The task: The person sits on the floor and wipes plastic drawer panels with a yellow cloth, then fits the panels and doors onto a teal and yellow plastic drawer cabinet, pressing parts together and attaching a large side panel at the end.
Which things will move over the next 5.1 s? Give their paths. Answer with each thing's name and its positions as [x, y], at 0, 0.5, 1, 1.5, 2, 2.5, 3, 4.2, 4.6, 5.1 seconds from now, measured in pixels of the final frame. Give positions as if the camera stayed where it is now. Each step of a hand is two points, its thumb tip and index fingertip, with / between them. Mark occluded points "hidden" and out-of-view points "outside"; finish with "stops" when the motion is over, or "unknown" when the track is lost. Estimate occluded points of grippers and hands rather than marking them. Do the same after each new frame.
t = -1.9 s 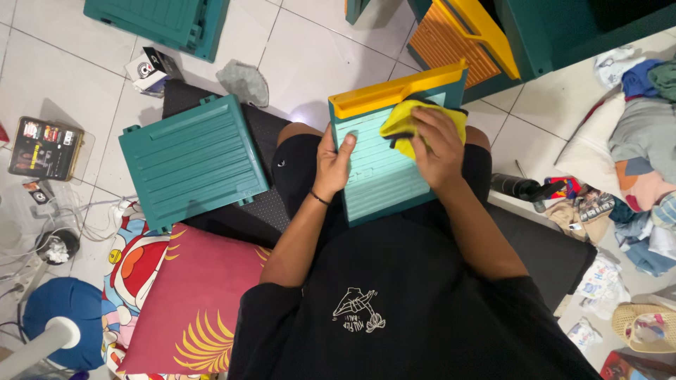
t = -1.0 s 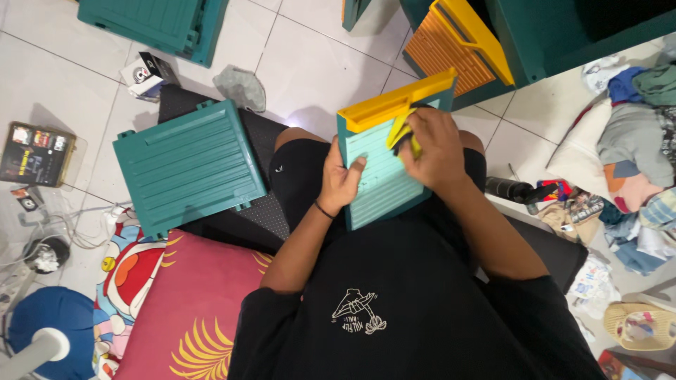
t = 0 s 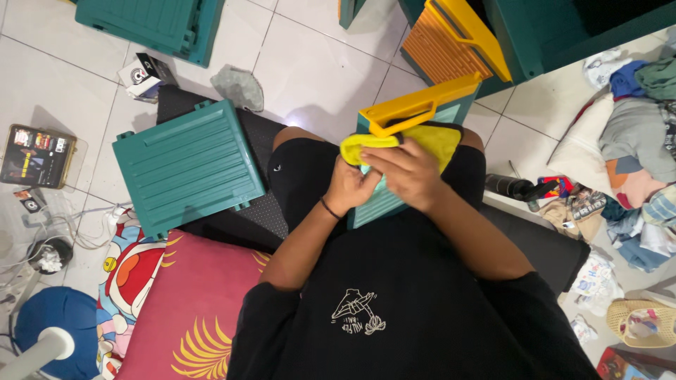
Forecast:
mint and teal door panel with yellow handle: [410, 150] [400, 150] [400, 151] [389, 149] [384, 146] stops
yellow and grey cloth: [412, 145] [410, 131] [428, 127] [426, 131] [426, 116] [436, 121] [436, 103] [437, 105] [436, 98] [441, 103]
left hand: [379, 166]/[380, 144] [375, 163]/[369, 133] [371, 160]/[369, 134] [368, 158]/[363, 133] [355, 155]/[356, 124] [350, 153]/[351, 124] [351, 158]/[352, 128] [367, 158]/[366, 132] [365, 157]/[364, 132] [362, 152]/[360, 126]
right hand: [387, 164]/[371, 155] [404, 138]/[401, 127] [388, 151]/[383, 136] [388, 140]/[384, 123] [425, 124]/[420, 114] [453, 110]/[461, 103] [422, 122]/[419, 120] [433, 118]/[425, 103] [430, 129]/[430, 101] [417, 123]/[410, 113]

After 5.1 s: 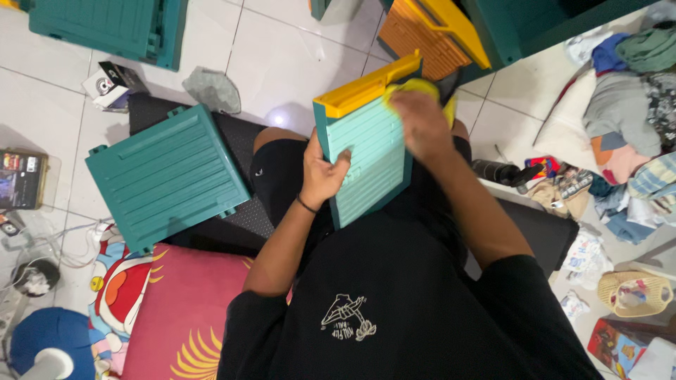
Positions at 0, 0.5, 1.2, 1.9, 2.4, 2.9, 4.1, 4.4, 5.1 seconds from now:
yellow and grey cloth: [423, 93] [424, 113] [415, 99] [409, 120] [406, 112] [400, 121] [413, 124] [402, 129] [397, 135]
left hand: [346, 150]/[342, 123] [345, 153]/[342, 122] [352, 155]/[346, 126] [353, 160]/[342, 126] [348, 154]/[337, 123] [335, 143]/[325, 93] [357, 116]/[355, 120] [358, 114]/[357, 115] [351, 112]/[350, 116]
right hand: [400, 115]/[391, 105] [426, 92]/[436, 84] [386, 136]/[374, 126] [361, 156]/[349, 143] [396, 126]/[388, 114] [378, 139]/[368, 135] [365, 168]/[347, 160] [371, 149]/[363, 145] [366, 164]/[352, 156]

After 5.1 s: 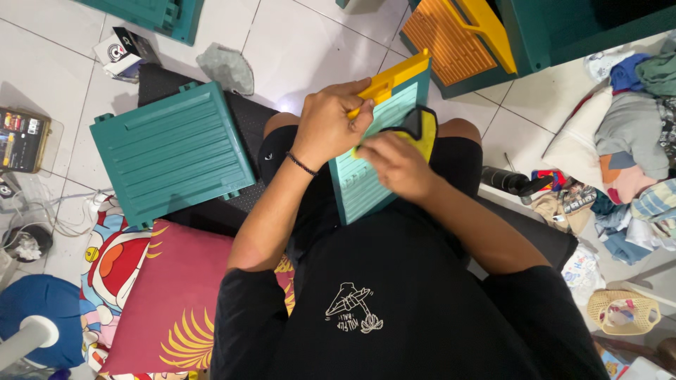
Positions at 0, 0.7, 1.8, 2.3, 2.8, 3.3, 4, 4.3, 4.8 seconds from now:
yellow and grey cloth: [412, 133] [408, 128] [403, 136] [406, 136] [434, 143] [422, 134] [425, 135] [423, 136] [412, 131]
left hand: [369, 105]/[368, 109] [372, 100]/[369, 102] [366, 93]/[363, 102] [368, 95]/[362, 103] [379, 106]/[374, 110] [367, 99]/[364, 106] [364, 94]/[358, 104] stops
right hand: [377, 159]/[364, 150] [379, 155]/[372, 143] [370, 166]/[358, 154] [378, 161]/[370, 149] [444, 116]/[439, 110] [419, 130]/[412, 128] [440, 127]/[455, 109] [421, 149]/[430, 135] [404, 149]/[404, 135]

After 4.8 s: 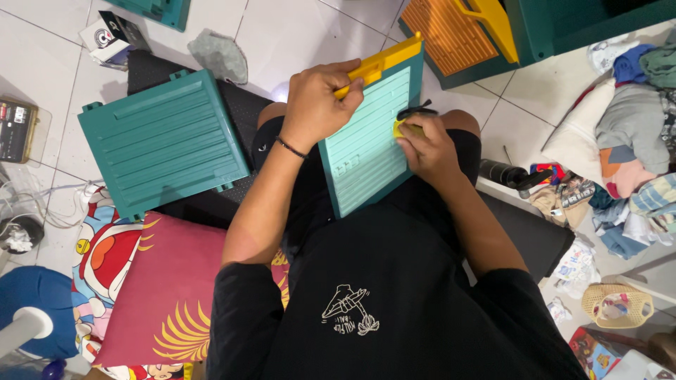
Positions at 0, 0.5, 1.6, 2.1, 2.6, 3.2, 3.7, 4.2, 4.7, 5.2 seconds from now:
yellow and grey cloth: [410, 122] [411, 117] [388, 135] [379, 144] [403, 133] [399, 133] [395, 142] [397, 146] [393, 154] [389, 159]
left hand: [359, 83]/[350, 95] [372, 90]/[355, 101] [364, 82]/[350, 97] [377, 87]/[362, 102] [361, 81]/[350, 94] [355, 78]/[344, 94] [350, 75]/[337, 94] [360, 79]/[347, 97] [362, 79]/[345, 96] [367, 83]/[347, 92]
right hand: [401, 141]/[402, 127] [409, 131]/[411, 129] [369, 170]/[358, 160] [350, 185]/[343, 179] [379, 161]/[369, 157] [381, 160]/[372, 155] [386, 159]/[374, 156] [390, 171]/[382, 170] [387, 169]/[385, 174] [385, 188]/[378, 189]

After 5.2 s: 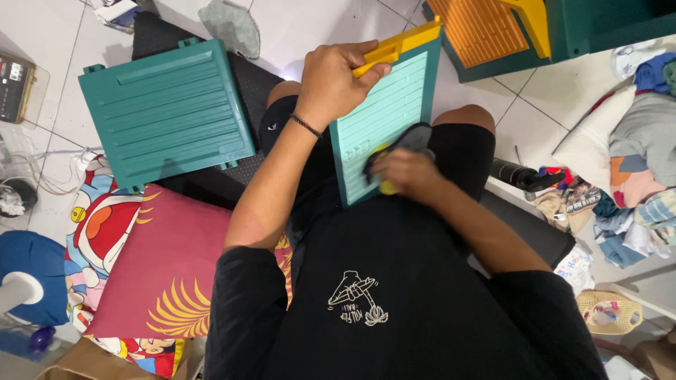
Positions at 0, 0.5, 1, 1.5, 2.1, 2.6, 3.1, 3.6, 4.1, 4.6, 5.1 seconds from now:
mint and teal door panel with yellow handle: [383, 112] [379, 113] [386, 103] [462, 91] [467, 95] [463, 97] [465, 95] [465, 91] [461, 93] stops
yellow and grey cloth: [399, 150] [401, 152] [423, 158] [566, 163] [494, 133] [489, 125] [485, 130] [483, 130] [477, 141] [464, 144] [436, 158]
left hand: [387, 68]/[364, 75] [382, 66]/[360, 77] [398, 67]/[373, 77] [442, 79]/[416, 84] [472, 78]/[444, 81] [478, 62]/[441, 77] [478, 65]/[440, 82] [474, 66]/[442, 81] [471, 67]/[440, 81] [468, 62]/[438, 75] [463, 62]/[435, 77]
right hand: [392, 179]/[385, 179] [396, 171]/[394, 170] [439, 152]/[446, 155] [572, 172]/[598, 171] [445, 149]/[449, 142] [448, 148]/[450, 145] [448, 158]/[441, 150] [433, 166]/[425, 161] [490, 137]/[492, 140] [438, 163]/[439, 157] [418, 182]/[421, 177]

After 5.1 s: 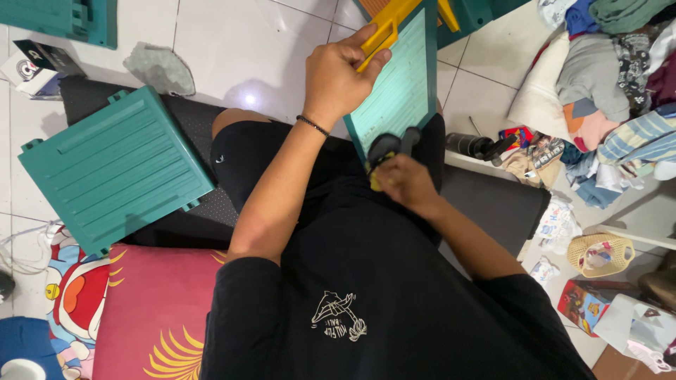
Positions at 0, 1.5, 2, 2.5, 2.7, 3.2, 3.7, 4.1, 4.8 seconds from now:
mint and teal door panel with yellow handle: [390, 84] [388, 83] [392, 84] [390, 85] [395, 96] [393, 86] [414, 23] outside outside
yellow and grey cloth: [388, 151] [427, 116] [436, 75] [437, 56] [437, 93] [475, 108] stops
left hand: [385, 54]/[363, 73] [372, 65]/[348, 85] [375, 84]/[349, 103] [376, 102]/[349, 118] [371, 127]/[343, 140] [364, 137]/[327, 144] [357, 2]/outside outside outside
right hand: [385, 175]/[385, 169] [431, 110]/[441, 106] [423, 80]/[434, 52] [426, 64]/[436, 33] [434, 88]/[422, 82] [420, 109]/[443, 76] [477, 33]/[504, 2] outside outside

